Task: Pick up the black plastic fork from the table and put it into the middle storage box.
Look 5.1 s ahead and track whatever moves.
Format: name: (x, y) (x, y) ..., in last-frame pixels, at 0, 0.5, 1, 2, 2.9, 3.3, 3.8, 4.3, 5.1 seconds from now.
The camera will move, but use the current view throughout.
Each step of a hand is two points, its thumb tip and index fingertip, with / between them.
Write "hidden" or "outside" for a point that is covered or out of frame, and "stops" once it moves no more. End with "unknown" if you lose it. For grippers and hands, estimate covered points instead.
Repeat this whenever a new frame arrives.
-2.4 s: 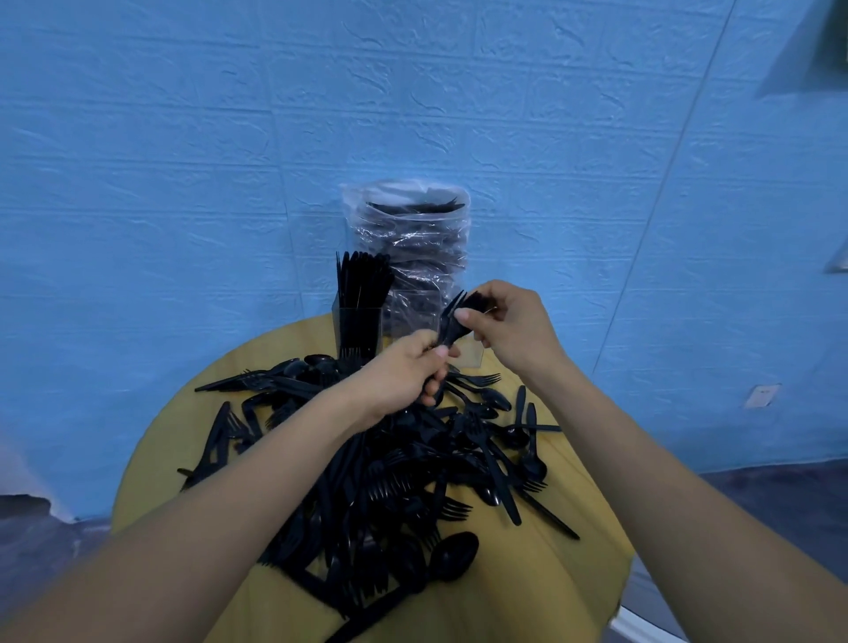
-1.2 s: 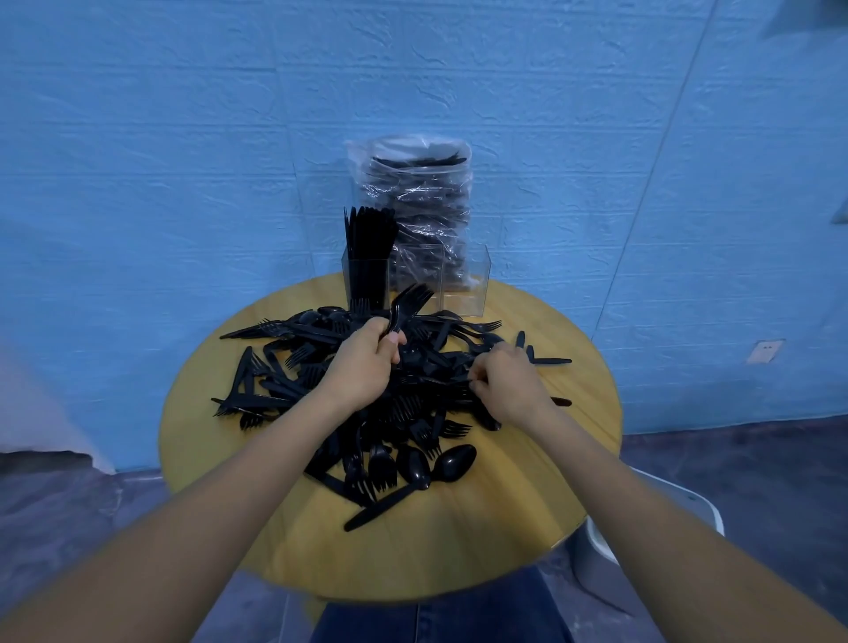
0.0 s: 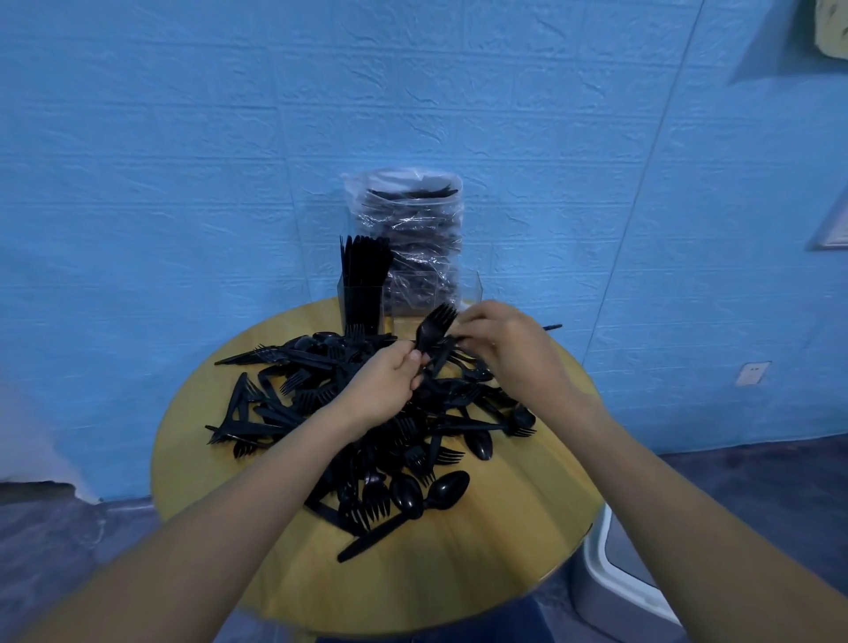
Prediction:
bunch of black plastic forks: (424, 342) (433, 344) (437, 353) (383, 350) (366, 325) (383, 342) (391, 350) (395, 326) (440, 335)
black plastic fork: hidden hidden hidden (436, 371) (456, 318) (483, 373) (482, 383) (507, 303) (474, 282)
black plastic fork: hidden hidden hidden hidden hidden hidden (460, 399) (465, 352) (448, 368)
left hand: (419, 345)/(431, 366) (426, 341)/(445, 364) (433, 351)/(435, 375) (380, 350)/(393, 366) (365, 327)/(383, 342) (378, 345)/(393, 363) (387, 353)/(401, 371) (392, 329)/(404, 348) (440, 324)/(455, 349)
right hand: (464, 339)/(451, 334) (459, 329)/(469, 326) (457, 330)/(465, 338) (444, 372)/(434, 368) (460, 326)/(446, 328) (474, 387)/(479, 383) (462, 408)/(463, 396) (477, 322)/(484, 324) (448, 314)/(453, 313)

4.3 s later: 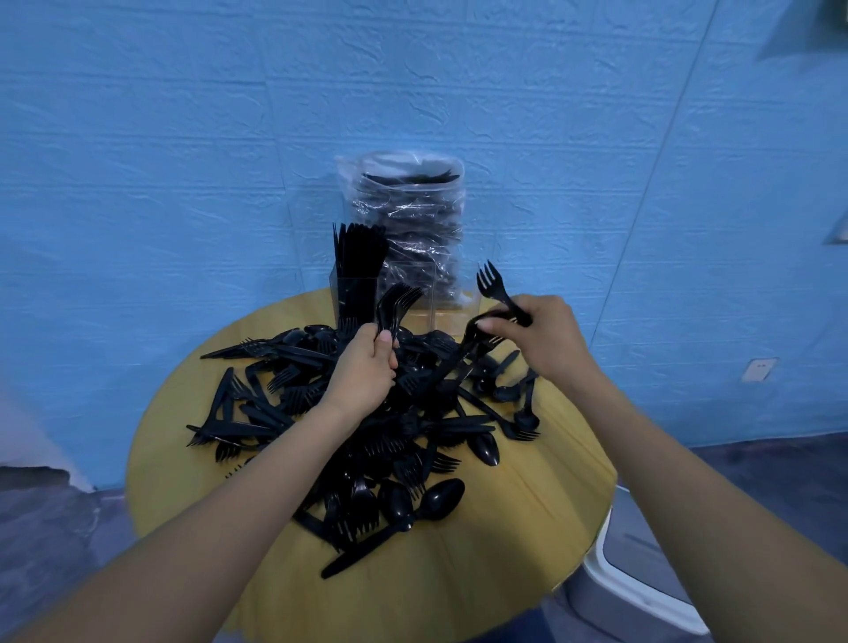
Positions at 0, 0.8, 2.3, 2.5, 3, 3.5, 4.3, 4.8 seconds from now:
bunch of black plastic forks: (388, 322) (435, 333) (427, 345) (399, 331) (414, 332) (439, 348) (452, 359) (465, 352)
black plastic fork: (509, 300) (473, 276) (481, 282) (469, 294) (426, 334) hidden hidden hidden
black plastic fork: (462, 351) (444, 368) hidden hidden hidden hidden hidden hidden
left hand: (384, 325)/(397, 346) (436, 321)/(452, 348) (440, 344)/(440, 366) (411, 330)/(411, 350) (418, 325)/(425, 340) (445, 340)/(452, 363) (468, 385)/(462, 395) (465, 367)/(466, 328)
right hand: (476, 319)/(483, 322) (445, 311)/(451, 309) (446, 304)/(461, 299) (468, 295)/(461, 314) (425, 341)/(430, 341) (439, 294)/(450, 281) (448, 309)/(439, 306) (469, 296)/(459, 301)

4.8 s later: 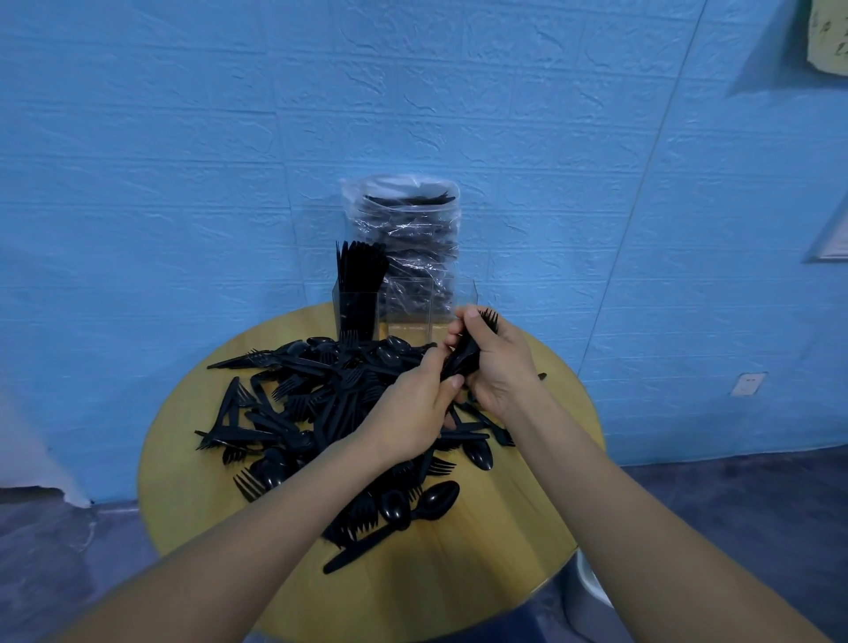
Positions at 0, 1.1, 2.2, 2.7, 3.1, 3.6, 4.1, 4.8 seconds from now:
bunch of black plastic forks: (460, 361) (441, 258) (409, 298) stops
bunch of black plastic forks: hidden hidden hidden hidden hidden (393, 341) (362, 343) (343, 346)
black plastic fork: hidden hidden (434, 435) (434, 435) (438, 433) (430, 433) (437, 431) (450, 359)
left hand: (459, 374)/(461, 339) (406, 293)/(401, 267) (393, 313)/(399, 296) (405, 386)/(417, 371) (400, 384)/(416, 369) (396, 336)/(405, 332) (367, 339)/(378, 322) (346, 338)/(365, 332)
right hand: (464, 309)/(454, 313) (469, 230)/(469, 235) (461, 281)/(465, 279) (478, 398)/(477, 392) (449, 432)/(445, 415) (453, 429)/(444, 424) (450, 432)/(443, 418) (458, 374)/(455, 382)

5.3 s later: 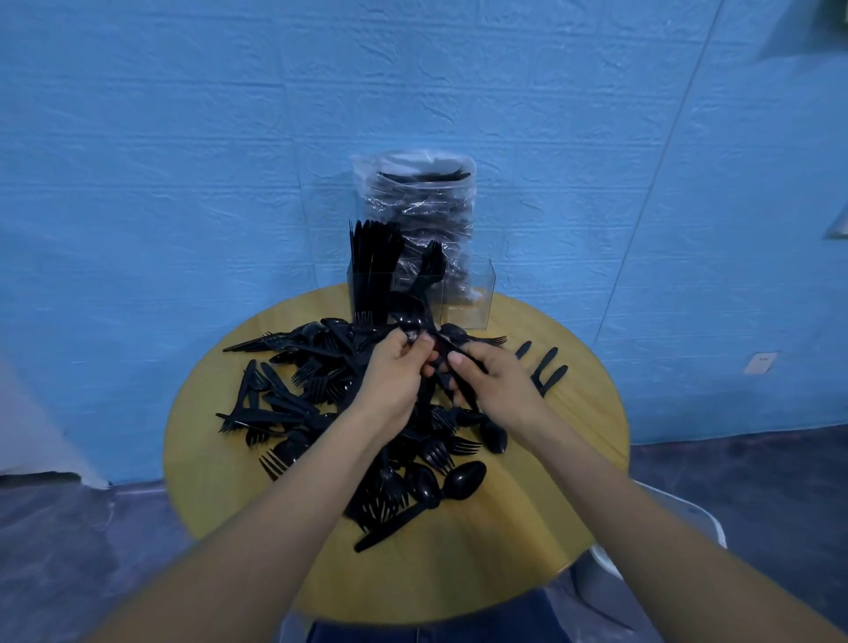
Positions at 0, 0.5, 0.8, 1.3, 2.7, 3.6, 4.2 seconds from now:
bunch of black plastic forks: (408, 337) (405, 346) (388, 337) (394, 331) (457, 367) (439, 357) (443, 336)
black plastic fork: hidden hidden hidden hidden hidden (490, 385) (482, 361)
left hand: (426, 334)/(438, 340) (409, 334)/(420, 343) (392, 328)/(410, 334) (396, 331)/(416, 330) (474, 351)/(487, 367) (435, 364)/(456, 367) (436, 339)/(452, 345)
right hand: (451, 353)/(447, 373) (531, 383)/(526, 408) (508, 372)/(522, 353) (474, 353)/(470, 350) (475, 319)/(474, 332) (490, 410)/(511, 414) (505, 339)/(502, 332)

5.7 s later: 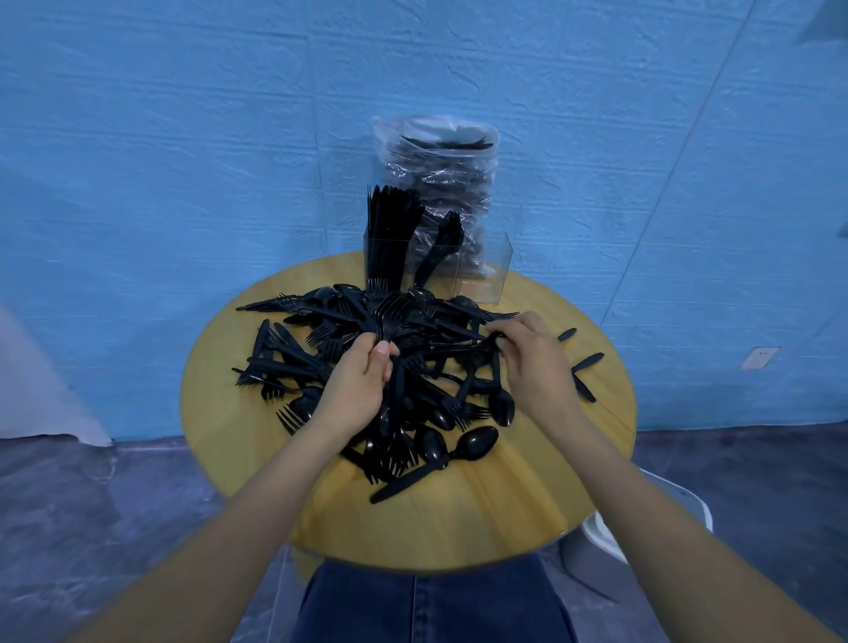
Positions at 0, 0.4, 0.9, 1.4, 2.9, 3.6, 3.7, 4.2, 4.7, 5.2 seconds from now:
bunch of black plastic forks: (390, 342) (428, 334) (425, 348) (381, 356) (387, 329) (386, 292) (389, 288) (418, 327) (390, 337) (374, 337)
black plastic fork: (464, 346) (462, 347) (436, 335) hidden hidden hidden hidden hidden hidden hidden
black plastic fork: hidden hidden hidden (443, 395) (482, 352) (451, 329) (455, 340) (445, 336) hidden hidden
black plastic fork: hidden hidden hidden hidden hidden (466, 393) (466, 393) (466, 393) (472, 389) (469, 361)
left hand: (383, 337)/(399, 352) (426, 328)/(439, 346) (428, 345)/(446, 362) (381, 358)/(396, 375) (390, 328)/(401, 348) (389, 293)/(391, 314) (393, 288)/(391, 308) (422, 326)/(429, 351) (393, 335)/(404, 359) (378, 338)/(386, 359)
right hand: (503, 334)/(488, 319) (476, 327)/(481, 322) (442, 315)/(456, 300) (446, 408)/(447, 376) (485, 352)/(493, 360) (463, 335)/(471, 363) (453, 344)/(477, 371) (445, 339)/(471, 355) (467, 368)/(476, 373) (431, 378)/(438, 380)

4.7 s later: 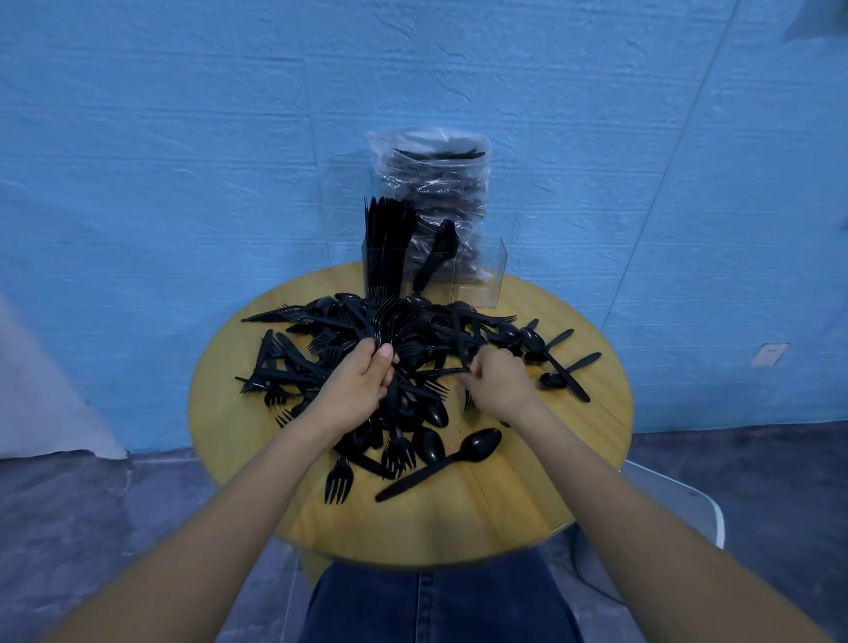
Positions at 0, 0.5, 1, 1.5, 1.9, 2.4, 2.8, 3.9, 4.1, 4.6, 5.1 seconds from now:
bunch of black plastic forks: (386, 342) (370, 343) (386, 322) (428, 325) (387, 325) (399, 331) (423, 345) (448, 350) (457, 323) (461, 247) (450, 220)
black plastic fork: (468, 391) (464, 364) (488, 288) (481, 291) (466, 316) (455, 328) (439, 341) hidden hidden hidden hidden
left hand: (388, 340)/(399, 363) (374, 344)/(382, 364) (395, 322)/(395, 337) (435, 329)/(429, 341) (393, 321)/(399, 330) (411, 331)/(418, 339) (439, 326)/(449, 336) (472, 343)/(466, 346) (464, 339)/(453, 328) (461, 258)/(457, 262) (416, 251)/(409, 226)
right hand: (464, 370)/(472, 375) (428, 381)/(435, 383) (478, 312)/(480, 331) (462, 311)/(463, 312) (497, 329)/(469, 326) (458, 309)/(475, 296) (443, 301)/(460, 290) (447, 289)/(458, 300) (459, 275)/(466, 287) (471, 221)/(474, 231) (486, 187)/(483, 200)

